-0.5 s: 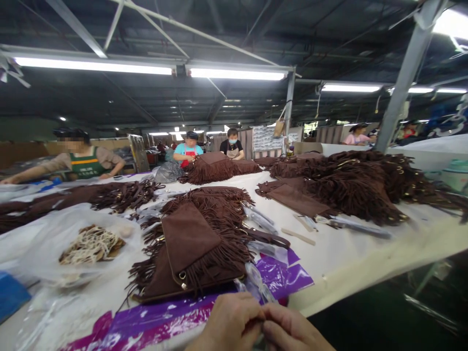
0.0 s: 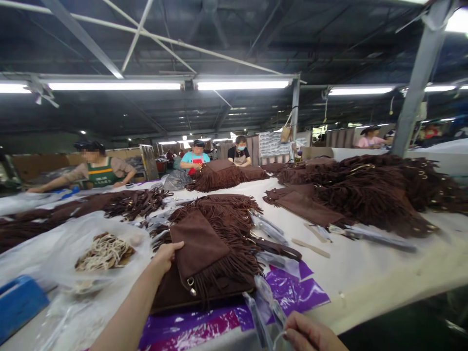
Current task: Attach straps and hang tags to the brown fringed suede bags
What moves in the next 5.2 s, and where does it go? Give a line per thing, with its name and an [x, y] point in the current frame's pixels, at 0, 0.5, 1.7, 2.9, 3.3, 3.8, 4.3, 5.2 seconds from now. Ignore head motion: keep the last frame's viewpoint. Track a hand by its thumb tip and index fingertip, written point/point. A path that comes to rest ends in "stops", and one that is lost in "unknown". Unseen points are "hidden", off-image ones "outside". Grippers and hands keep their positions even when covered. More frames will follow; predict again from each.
brown hang tag with white string: hidden hidden outside [253, 338] [255, 336] hidden hidden hidden
brown fringed suede bag: [201, 247] [213, 197] [214, 212] stops
plastic-wrapped bag strap: [265, 307] [265, 307] [247, 345] [243, 347] [239, 348] [243, 349] stops
left hand: [188, 243]/[184, 239] [217, 208]/[217, 210] [246, 313]/[236, 321] [237, 315]/[240, 300] [239, 308]/[240, 327] [235, 315]/[231, 303] [235, 315]/[229, 302] [227, 298]/[233, 299]

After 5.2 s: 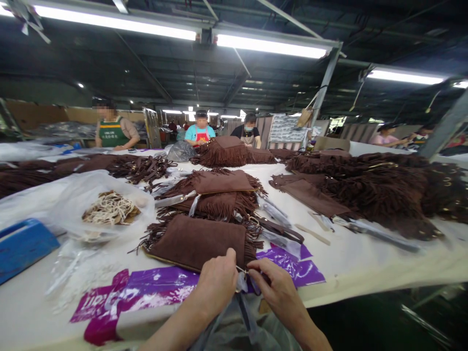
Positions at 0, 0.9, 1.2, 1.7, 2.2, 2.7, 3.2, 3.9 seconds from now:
brown hang tag with white string: hidden [272, 302] [272, 303] [282, 298] [258, 283] hidden hidden [212, 229]
plastic-wrapped bag strap: [244, 308] [244, 302] [245, 303] [243, 299] [243, 299] [243, 299] [243, 299] [247, 294]
left hand: [230, 264]/[235, 265] [243, 261]/[246, 270] [241, 261]/[242, 267] [238, 253]/[236, 252] [237, 259]/[237, 257] [237, 259]/[238, 257] [249, 261]/[251, 267] [208, 227]/[198, 227]
right hand: [251, 269]/[247, 273] [248, 255]/[248, 262] [249, 255]/[250, 263] [262, 277]/[257, 275] [264, 262]/[262, 260] [263, 285]/[252, 277] [251, 256]/[245, 267] [257, 272]/[249, 259]

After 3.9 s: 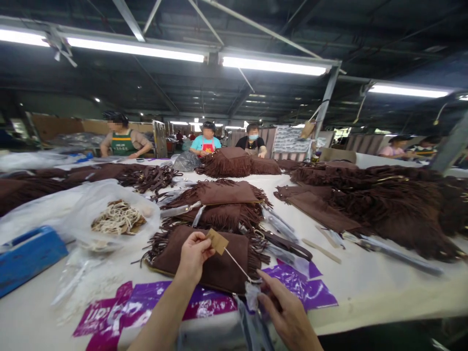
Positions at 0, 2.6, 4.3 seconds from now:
brown fringed suede bag: [205, 258] [224, 240] [199, 252]
plastic-wrapped bag strap: [253, 314] [213, 301] [138, 260]
left hand: [213, 240]/[203, 239] [213, 275]/[216, 272] [83, 296]/[108, 278]
right hand: [264, 290]/[255, 275] [206, 294]/[212, 280] [133, 312]/[127, 329]

